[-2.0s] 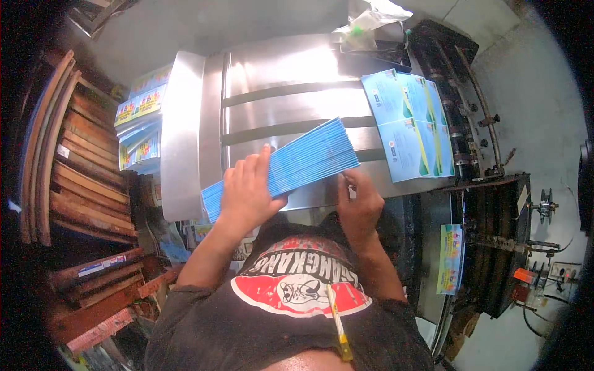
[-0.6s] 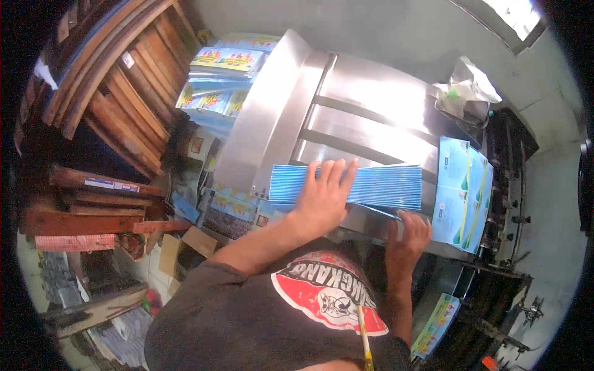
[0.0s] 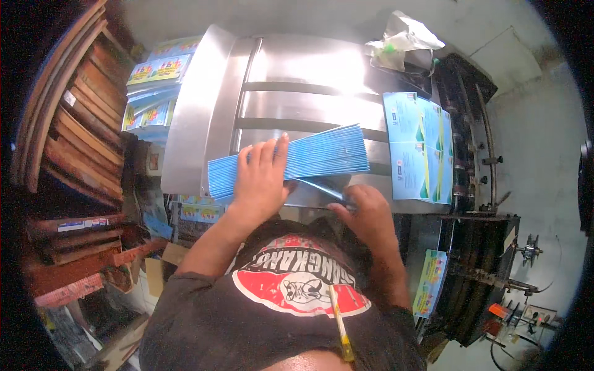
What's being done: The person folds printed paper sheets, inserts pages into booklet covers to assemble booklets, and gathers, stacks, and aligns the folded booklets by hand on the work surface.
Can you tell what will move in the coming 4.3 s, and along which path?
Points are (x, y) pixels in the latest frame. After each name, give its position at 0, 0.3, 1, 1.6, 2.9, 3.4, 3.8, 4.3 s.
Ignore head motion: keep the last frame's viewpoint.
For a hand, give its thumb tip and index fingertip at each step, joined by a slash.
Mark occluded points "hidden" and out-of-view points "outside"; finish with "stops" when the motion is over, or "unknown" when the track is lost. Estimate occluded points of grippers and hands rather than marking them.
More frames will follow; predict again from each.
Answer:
thick stack of folded blue booklets: (290, 162) (290, 161) (293, 154) (276, 124) (286, 129) (287, 130) (288, 131) (284, 126)
small batch of folded blue booklets: (419, 147) (419, 147) (419, 147) (427, 146) (420, 148) (435, 149) (447, 125) (297, 134)
left hand: (284, 184)/(284, 135) (285, 183)/(282, 139) (283, 175)/(277, 136) (280, 122)/(252, 108) (291, 130)/(258, 112) (290, 131)/(260, 112) (292, 132)/(260, 114) (302, 134)/(262, 102)
right hand: (343, 204)/(349, 195) (355, 202)/(346, 190) (393, 162)/(422, 144) (413, 157)/(418, 148) (386, 149)/(415, 137) (425, 155)/(440, 136) (452, 151)/(458, 137) (292, 155)/(311, 135)

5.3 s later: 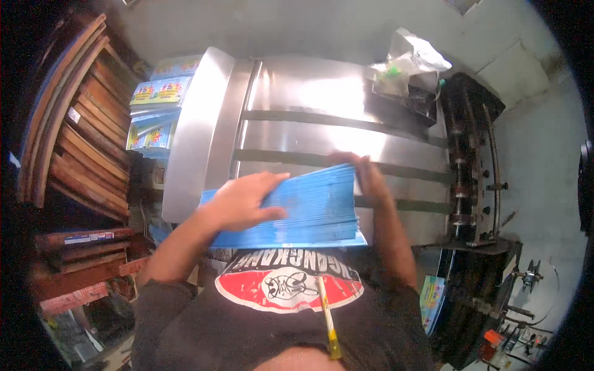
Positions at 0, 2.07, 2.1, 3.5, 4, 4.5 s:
thick stack of folded blue booklets: (288, 208) (284, 213) (283, 215) (278, 187) (288, 204) (282, 187)
single folded colorful booklet: hidden hidden hidden (271, 232) (253, 72) hidden
single folded colorful booklet: hidden hidden hidden hidden (297, 252) (275, 247)
left hand: (287, 216)/(283, 178) (196, 181)/(213, 163) (192, 181)/(212, 164) (212, 165)/(222, 170) (213, 181)/(223, 180) (209, 168)/(222, 169)
right hand: (364, 155)/(337, 150) (312, 158)/(322, 158) (314, 159)/(327, 160) (336, 242)/(336, 235) (325, 109)/(321, 103) (338, 259)/(335, 239)

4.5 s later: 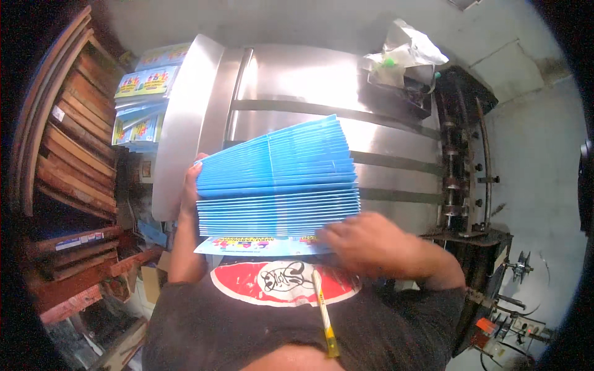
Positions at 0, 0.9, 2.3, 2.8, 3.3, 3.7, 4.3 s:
thick stack of folded blue booklets: (277, 182) (278, 196) (285, 196) (281, 209) (277, 200) (265, 170) (261, 165)
single folded colorful booklet: (271, 246) (271, 146) hidden hidden hidden hidden hidden
left hand: (198, 163)/(212, 163) (191, 150)/(211, 147) (187, 164)/(219, 162) (178, 197)/(209, 176) (225, 236)/(213, 200) (218, 208)/(212, 192) (254, 194)/(253, 132)
right hand: (335, 257)/(332, 236) (356, 121)/(331, 135) (380, 154)/(343, 145) (377, 216)/(355, 178) (329, 243)/(354, 181) (313, 203)/(342, 150) (306, 185)/(317, 153)

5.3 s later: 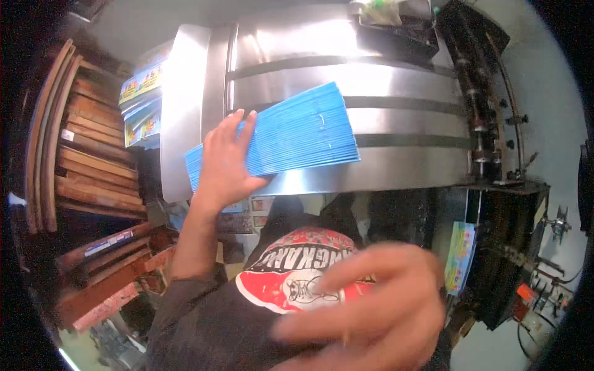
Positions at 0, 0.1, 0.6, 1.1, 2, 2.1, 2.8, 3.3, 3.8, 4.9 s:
thick stack of folded blue booklets: (274, 139) (284, 139) (285, 139) (285, 139) (285, 139) (284, 138) (285, 137) (284, 134) (283, 135) (281, 138)
left hand: (263, 170)/(248, 112) (278, 170)/(265, 110) stops
right hand: (329, 354)/(308, 339) (365, 210)/(380, 182) (358, 192)/(363, 171) (350, 182)/(354, 172) (346, 188)/(359, 169) (344, 187)/(357, 167) (350, 183)/(358, 176) (327, 188)/(338, 177) (352, 185)/(363, 166) (349, 185)/(349, 173)

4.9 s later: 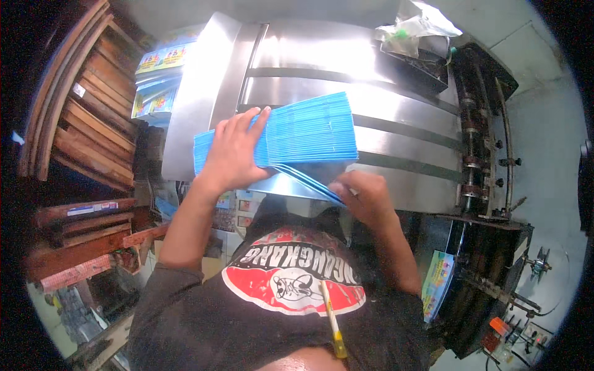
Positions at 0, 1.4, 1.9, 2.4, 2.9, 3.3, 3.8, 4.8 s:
bunch of booklets with colorful covers: hidden hidden hidden hidden hidden (286, 173) (473, 180) (397, 138)
right hand: (333, 188)/(335, 176) (343, 169)/(346, 160) (353, 170)/(358, 159) (326, 203)/(333, 170) (334, 193)/(340, 169) (326, 191)/(330, 180) (482, 236)/(490, 233) (338, 185)/(347, 166)

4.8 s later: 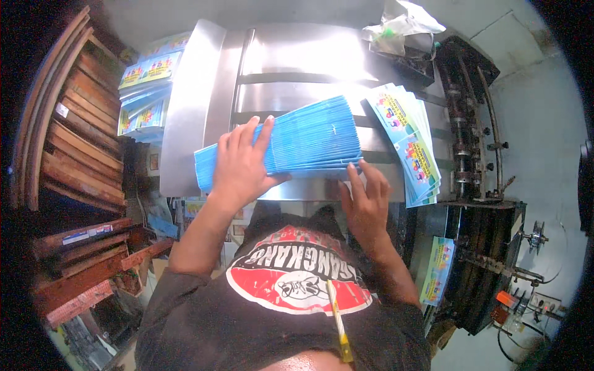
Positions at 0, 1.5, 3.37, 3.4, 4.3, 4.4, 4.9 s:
bunch of booklets with colorful covers: hidden (301, 177) (348, 173) (366, 166) (416, 143) stops
right hand: (343, 186)/(351, 167) (342, 176)/(340, 167) (423, 184)/(419, 171) (446, 185)/(441, 171) (345, 183)/(354, 160) (346, 184)/(355, 163) (347, 184)/(354, 169)

